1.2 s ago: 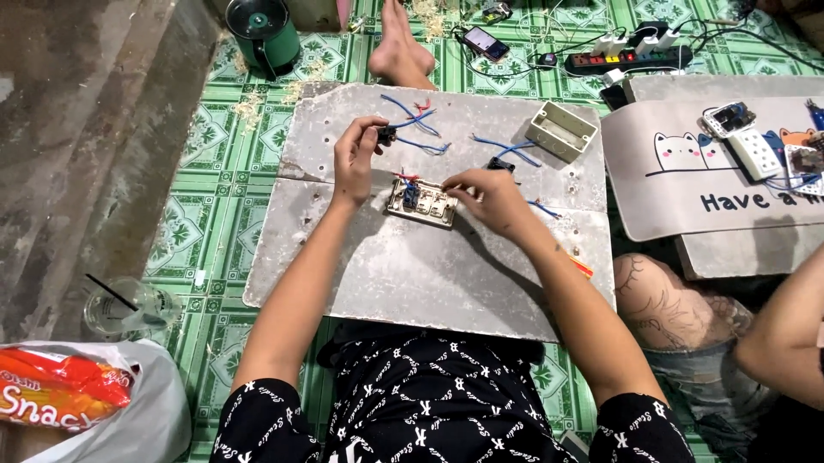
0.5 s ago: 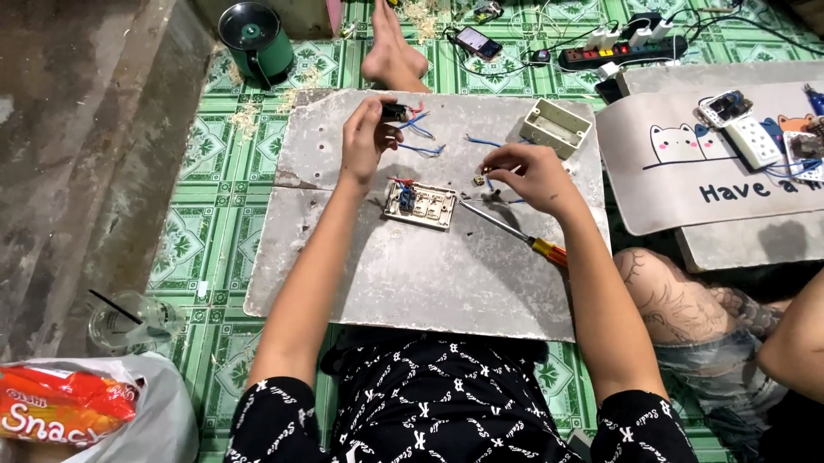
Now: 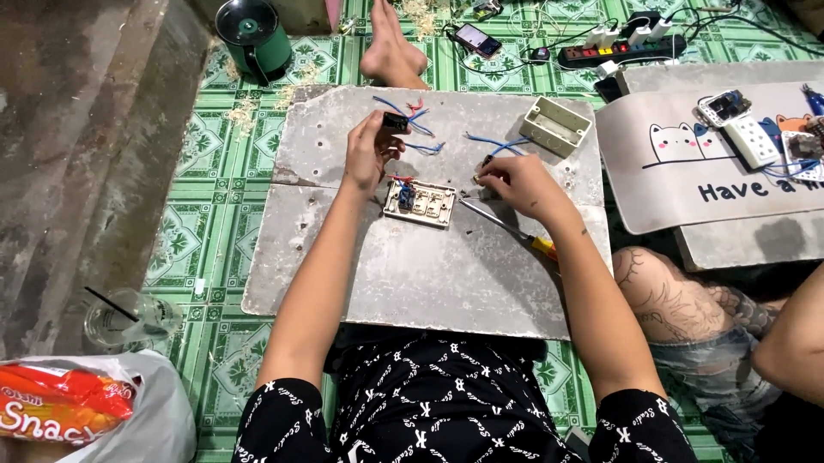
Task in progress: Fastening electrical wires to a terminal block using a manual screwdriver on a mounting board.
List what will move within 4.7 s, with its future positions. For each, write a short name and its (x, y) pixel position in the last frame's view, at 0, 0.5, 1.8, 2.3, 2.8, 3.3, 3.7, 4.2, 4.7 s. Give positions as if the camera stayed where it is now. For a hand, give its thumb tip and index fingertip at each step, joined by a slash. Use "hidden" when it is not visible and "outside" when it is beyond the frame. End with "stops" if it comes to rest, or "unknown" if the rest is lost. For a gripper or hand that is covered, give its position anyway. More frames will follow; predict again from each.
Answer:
small black terminal block: (395, 122) (365, 113) (384, 117) (386, 116) (381, 114) (454, 186) (460, 208) (456, 203) (454, 188)
white socket plate with red and blue wires: (418, 202) (418, 202) (418, 202) (415, 201) (384, 181) (379, 172) stops
left hand: (377, 113)/(398, 117) (346, 104)/(369, 111) (368, 105)/(390, 117) (369, 106)/(393, 115) (378, 120)/(382, 96) (452, 207)/(464, 166) (460, 218)/(464, 193) (453, 223)/(456, 189) (451, 209)/(455, 180)
right hand: (482, 179)/(480, 177) (475, 190)/(474, 186) (463, 168)/(461, 167) (442, 220)/(425, 194) (419, 181)/(409, 164) (475, 181)/(468, 160) (482, 198)/(474, 192) stops

